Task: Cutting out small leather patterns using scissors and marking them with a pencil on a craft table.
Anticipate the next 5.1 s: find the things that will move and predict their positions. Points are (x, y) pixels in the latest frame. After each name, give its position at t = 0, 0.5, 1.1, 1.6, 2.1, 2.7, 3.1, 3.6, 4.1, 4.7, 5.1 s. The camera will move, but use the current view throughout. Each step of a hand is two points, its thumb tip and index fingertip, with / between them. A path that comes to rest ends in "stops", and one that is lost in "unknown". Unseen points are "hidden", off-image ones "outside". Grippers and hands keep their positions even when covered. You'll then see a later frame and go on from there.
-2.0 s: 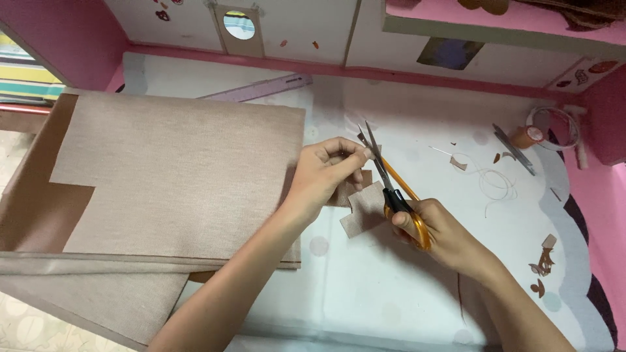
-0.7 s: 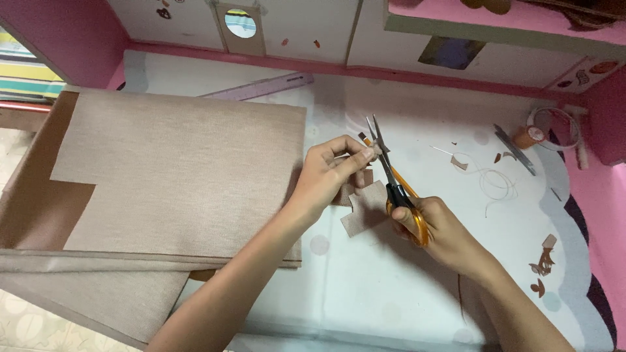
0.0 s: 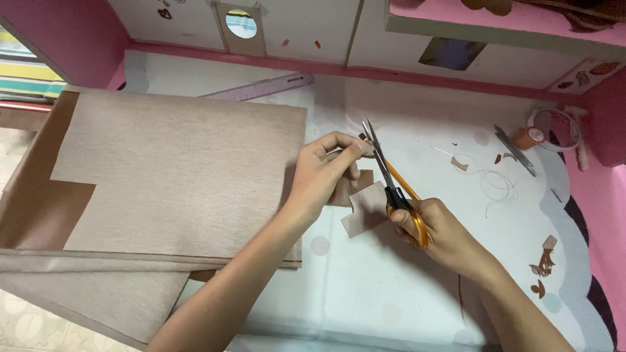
left hand: (364, 146)/(367, 149) (363, 151)/(365, 155) (371, 160)/(370, 160) (369, 155)/(368, 154) (364, 152)/(365, 150) (362, 150)/(363, 150) (370, 156)/(369, 158) (367, 162)/(366, 161) (370, 154)/(368, 156) (366, 155)/(365, 154) (359, 152)/(360, 151)

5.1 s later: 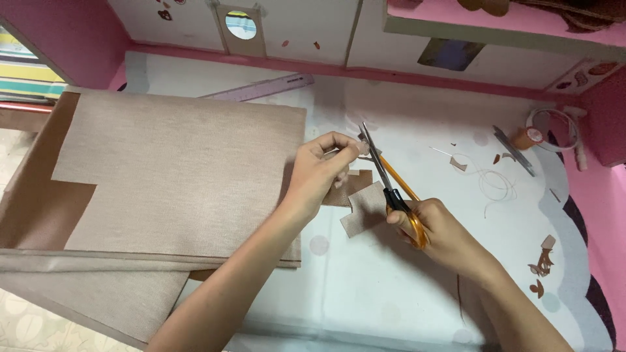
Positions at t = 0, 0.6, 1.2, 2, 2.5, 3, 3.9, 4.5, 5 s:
orange-handled scissors: (389, 190) (447, 162) (413, 209) (443, 171) (451, 163) (459, 159) (452, 182) (451, 142) (438, 154)
tiny leather cutout: (363, 148) (392, 175) (393, 179) (393, 177) (399, 173) (350, 168) hidden hidden hidden
left hand: (359, 152)/(359, 151) (382, 180)/(384, 173) (385, 169)/(389, 183) (383, 178)/(387, 176) (386, 185)/(391, 179) (344, 175)/(345, 172) (309, 157)/(310, 157) (316, 169)/(317, 164) (318, 178)/(314, 172)
right hand: (380, 212)/(408, 242) (395, 185)/(401, 181) (399, 188)/(405, 181) (387, 185)/(394, 179) (406, 172)/(408, 173) (413, 163)/(411, 167) (399, 185)/(384, 181) (444, 171)/(458, 160) (451, 167)/(457, 163)

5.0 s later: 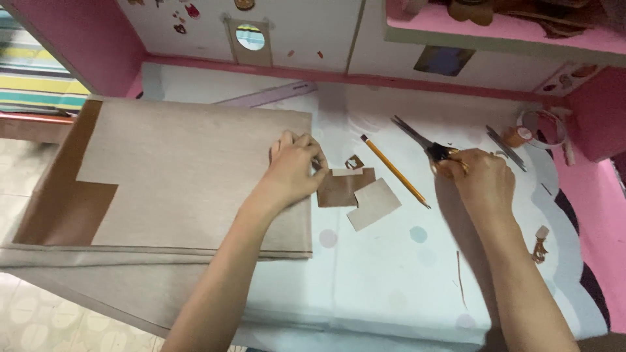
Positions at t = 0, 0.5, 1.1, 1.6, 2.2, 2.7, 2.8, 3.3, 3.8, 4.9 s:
orange pencil: (395, 171) (395, 171) (398, 165) (401, 171) (410, 178) (453, 185) (463, 185) (458, 198) (459, 199) (459, 186)
notched brown leather rectangle: (344, 188) (344, 188) (350, 189) (337, 144) (358, 142) (355, 138) stops
notched beige leather piece: (374, 203) (397, 201) (400, 203) (400, 203) (400, 203) (404, 198) (404, 197) (399, 193) stops
left hand: (325, 174)/(321, 169) (326, 173)/(327, 169) (333, 194)/(328, 174) (330, 150)/(321, 139) (349, 152)/(347, 125) (440, 274)/(407, 217) (443, 270)/(408, 221) (438, 257)/(406, 219) (437, 255)/(407, 219) (430, 250)/(405, 217)
right hand: (448, 162)/(453, 158) (397, 207)/(408, 143) (409, 166)/(409, 155) (426, 156)/(426, 153) (410, 187)/(416, 181) (417, 178)/(409, 175) (410, 173)/(422, 186) (407, 177)/(422, 205) (411, 177)/(423, 205) (405, 172)/(418, 198)

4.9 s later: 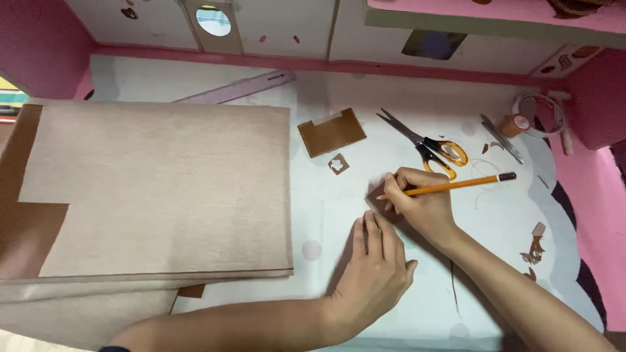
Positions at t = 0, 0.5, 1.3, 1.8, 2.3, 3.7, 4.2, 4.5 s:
orange pencil: (446, 187) (441, 192) stops
left hand: (416, 259)/(388, 224) (414, 261)/(386, 220) (414, 264)/(385, 218) (416, 267)/(384, 222) (415, 267)/(388, 215) (416, 272)/(383, 219) stops
right hand: (387, 175)/(402, 204) (380, 180)/(395, 209) (388, 179)/(401, 208) (394, 183)/(407, 205) (396, 184)/(411, 205) (388, 185)/(406, 210) (395, 185)/(412, 207) (385, 180)/(401, 209)

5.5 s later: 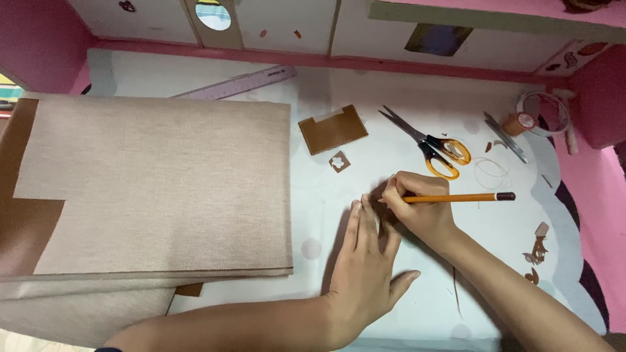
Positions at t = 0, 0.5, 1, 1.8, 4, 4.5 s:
orange pencil: (446, 198) (450, 194) (456, 187) (453, 189) (476, 184) (478, 182)
left hand: (418, 272)/(384, 218) (418, 272)/(383, 221) (420, 271)/(384, 221) (420, 270)/(384, 219) outside (415, 333)/(407, 318)
right hand: (391, 182)/(409, 204) (397, 183)/(413, 204) (399, 170)/(414, 201) (396, 167)/(406, 201) (432, 143)/(418, 152) (435, 141)/(421, 149)

